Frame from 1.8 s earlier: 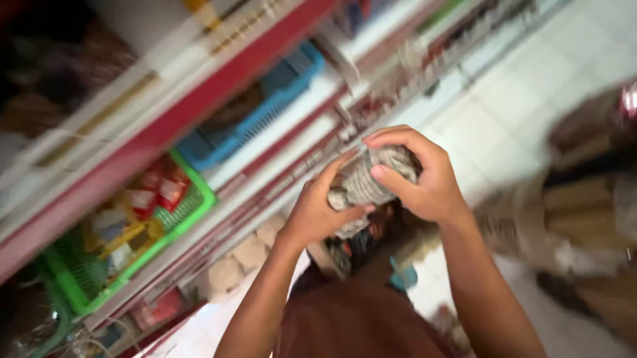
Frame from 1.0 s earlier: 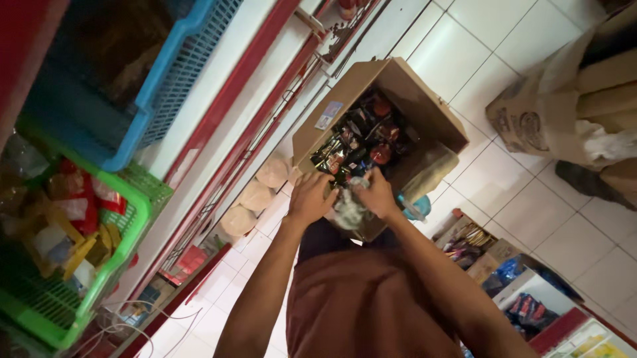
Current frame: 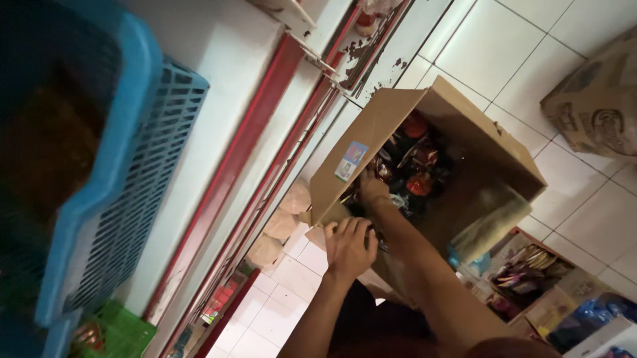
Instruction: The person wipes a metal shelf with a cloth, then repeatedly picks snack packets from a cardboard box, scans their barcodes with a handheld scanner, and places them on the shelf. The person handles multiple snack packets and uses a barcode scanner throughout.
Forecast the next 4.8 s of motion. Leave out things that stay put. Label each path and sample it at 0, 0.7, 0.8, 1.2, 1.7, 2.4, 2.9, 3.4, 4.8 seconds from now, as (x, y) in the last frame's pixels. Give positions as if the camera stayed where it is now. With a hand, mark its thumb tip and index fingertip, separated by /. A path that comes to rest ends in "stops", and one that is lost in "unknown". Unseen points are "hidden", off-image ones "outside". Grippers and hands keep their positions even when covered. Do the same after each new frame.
grey checked cloth: (398, 203) (392, 190) (397, 190) (413, 229) (422, 248) (404, 241) (370, 143) stops
black Mayor coffee packet: hidden hidden hidden (361, 199) (338, 261) (313, 258) (326, 246) (344, 230) (337, 220)
left hand: (371, 231)/(368, 222) (370, 231)/(367, 224) (372, 231)/(368, 224) (362, 249)/(358, 239) (314, 290)/(305, 259) (306, 281)/(297, 277) (313, 274)/(313, 265) (335, 259)/(331, 252) (315, 237)/(315, 232)
right hand: (359, 186)/(361, 173) (357, 190)/(356, 187) (358, 191)/(359, 186) (381, 209)/(368, 199) (358, 232)/(368, 212) (381, 217)/(400, 213) (400, 155)/(403, 135) (386, 180)/(390, 166) (410, 225)/(425, 239)

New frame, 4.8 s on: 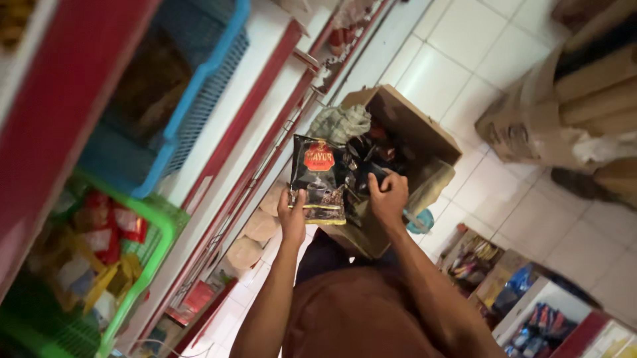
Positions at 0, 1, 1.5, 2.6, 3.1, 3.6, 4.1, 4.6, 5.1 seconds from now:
black handheld barcode scanner: (376, 173) (346, 190) (365, 193) (354, 194) (348, 227) (339, 274) (342, 261) (330, 249) (322, 249)
black Mayor coffee packet: (318, 180) (294, 204) (299, 205) (317, 239) (260, 277) (242, 281) (241, 286) (267, 274) (273, 329)
left hand: (302, 192)/(301, 191) (287, 226)/(286, 224) (298, 226)/(295, 226) (318, 265)/(282, 243) (293, 292)/(274, 272) (281, 292)/(260, 276) (279, 294)/(261, 281) (252, 344)/(204, 335) (270, 357)/(241, 324)
right hand: (372, 178)/(384, 189) (336, 176)/(333, 176) (369, 170)/(360, 181) (346, 215)/(340, 208) (337, 247)/(339, 237) (334, 302)/(332, 283) (330, 283)/(331, 265) (310, 286)/(304, 248) (315, 275)/(296, 249)

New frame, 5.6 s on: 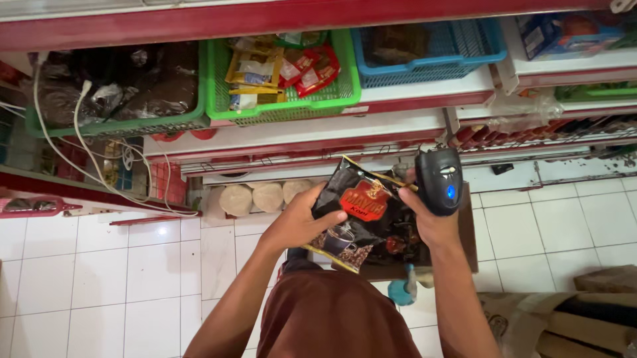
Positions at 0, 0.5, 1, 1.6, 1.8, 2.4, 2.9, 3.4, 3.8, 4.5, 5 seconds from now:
black handheld barcode scanner: (439, 182) (436, 201) (481, 148) (467, 27) outside (415, 18) (408, 12) (460, 121) (421, 231) (414, 232) (416, 211)
black Mayor coffee packet: (356, 212) (369, 187) (407, 83) outside outside outside outside outside stops
left hand: (344, 216)/(343, 192) (351, 180)/(354, 168) (389, 144)/(356, 73) outside outside outside outside (395, 86)/(406, 71) (373, 208)/(371, 180) (365, 211)/(363, 209) (377, 194)/(383, 199)
right hand: (407, 194)/(425, 170) (408, 210)/(417, 194) (432, 162)/(454, 127) (429, 18)/outside outside (418, 45)/outside (410, 40)/outside (421, 105)/(445, 73) (408, 223)/(408, 222) (396, 224)/(404, 221) (398, 206)/(400, 202)

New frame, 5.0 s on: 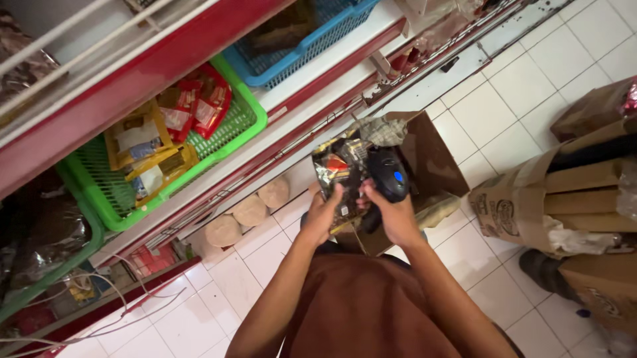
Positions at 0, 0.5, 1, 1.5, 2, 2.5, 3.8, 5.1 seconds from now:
grey checked cloth: (382, 130) (382, 130) (382, 130) (382, 130) (382, 130) (382, 130) (383, 182) (291, 243)
black handheld barcode scanner: (386, 179) (395, 208) (390, 189) (253, 128) (226, 122) (235, 121) stops
black Mayor coffee packet: (340, 179) (339, 168) (336, 168) (278, 185) (291, 179) (347, 174) (341, 177) (246, 227)
left hand: (340, 185)/(350, 183) (325, 175)/(338, 167) (326, 192)/(318, 169) (263, 206)/(267, 184) (273, 189)/(280, 176) (344, 176)/(341, 167) (348, 199)/(351, 186) (213, 267)/(207, 248)
right hand: (366, 190)/(366, 183) (382, 227)/(383, 214) (381, 205)/(380, 204) (283, 160)/(281, 122) (256, 142)/(261, 102) (378, 176)/(386, 167) (381, 219)/(369, 198) (304, 246)/(286, 236)

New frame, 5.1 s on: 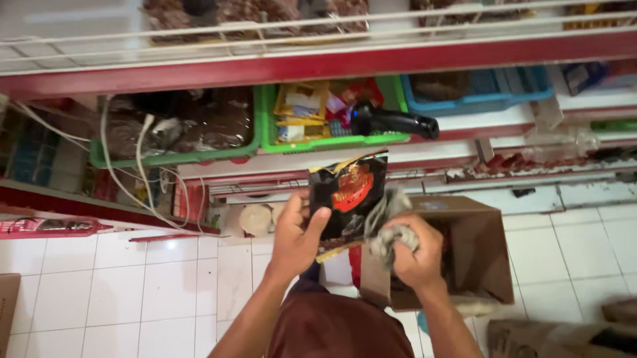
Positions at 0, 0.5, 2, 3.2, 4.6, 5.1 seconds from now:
grey checked cloth: (390, 227) (350, 169) (212, 52) (404, 282) (404, 259) (405, 266)
black Mayor coffee packet: (346, 202) (289, 89) outside hidden hidden hidden
left hand: (326, 210)/(324, 196) (235, 139)/(191, 92) (156, 39)/(122, 4) (391, 266)/(398, 251) (404, 256)/(401, 247) (406, 255)/(403, 245)
right hand: (398, 235)/(389, 220) (342, 147)/(350, 138) (208, 58)/(215, 11) (413, 285)/(421, 279) (414, 256)/(422, 259) (416, 261)/(427, 270)

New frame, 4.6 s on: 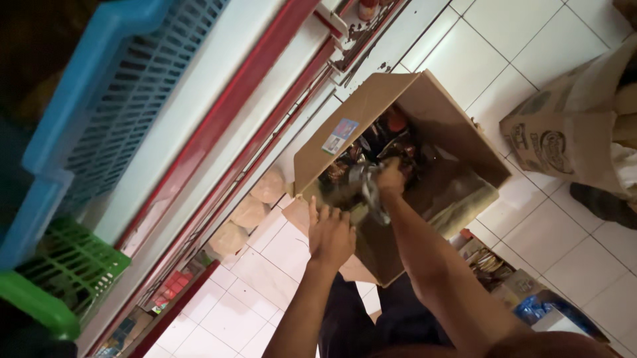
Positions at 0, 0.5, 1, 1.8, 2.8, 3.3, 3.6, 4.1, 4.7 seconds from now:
grey checked cloth: (368, 189) (376, 189) (378, 225) (396, 273) (356, 273) (368, 282) (376, 302) outside (377, 299)
black Mayor coffee packet: hidden hidden (331, 210) (305, 250) (286, 248) (285, 255) (274, 278) (264, 309) (264, 309)
black Mayor coffee packet: hidden hidden (395, 187) (389, 221) (352, 230) (364, 238) (351, 235) (344, 224) (357, 282)
left hand: (354, 227)/(344, 216) (355, 226)/(345, 211) (334, 235)/(327, 212) (290, 225)/(285, 218) (315, 238)/(318, 206) (327, 245)/(308, 205) (327, 230)/(328, 207) (324, 257)/(313, 204) (355, 308)/(350, 249)
right hand: (377, 169)/(389, 162) (385, 166)/(402, 164) (380, 191)/(389, 188) (399, 233)/(413, 231) (347, 246)/(358, 235) (365, 256)/(376, 247) (368, 290)/(372, 281) (408, 315)/(406, 292) (352, 309)/(355, 258)

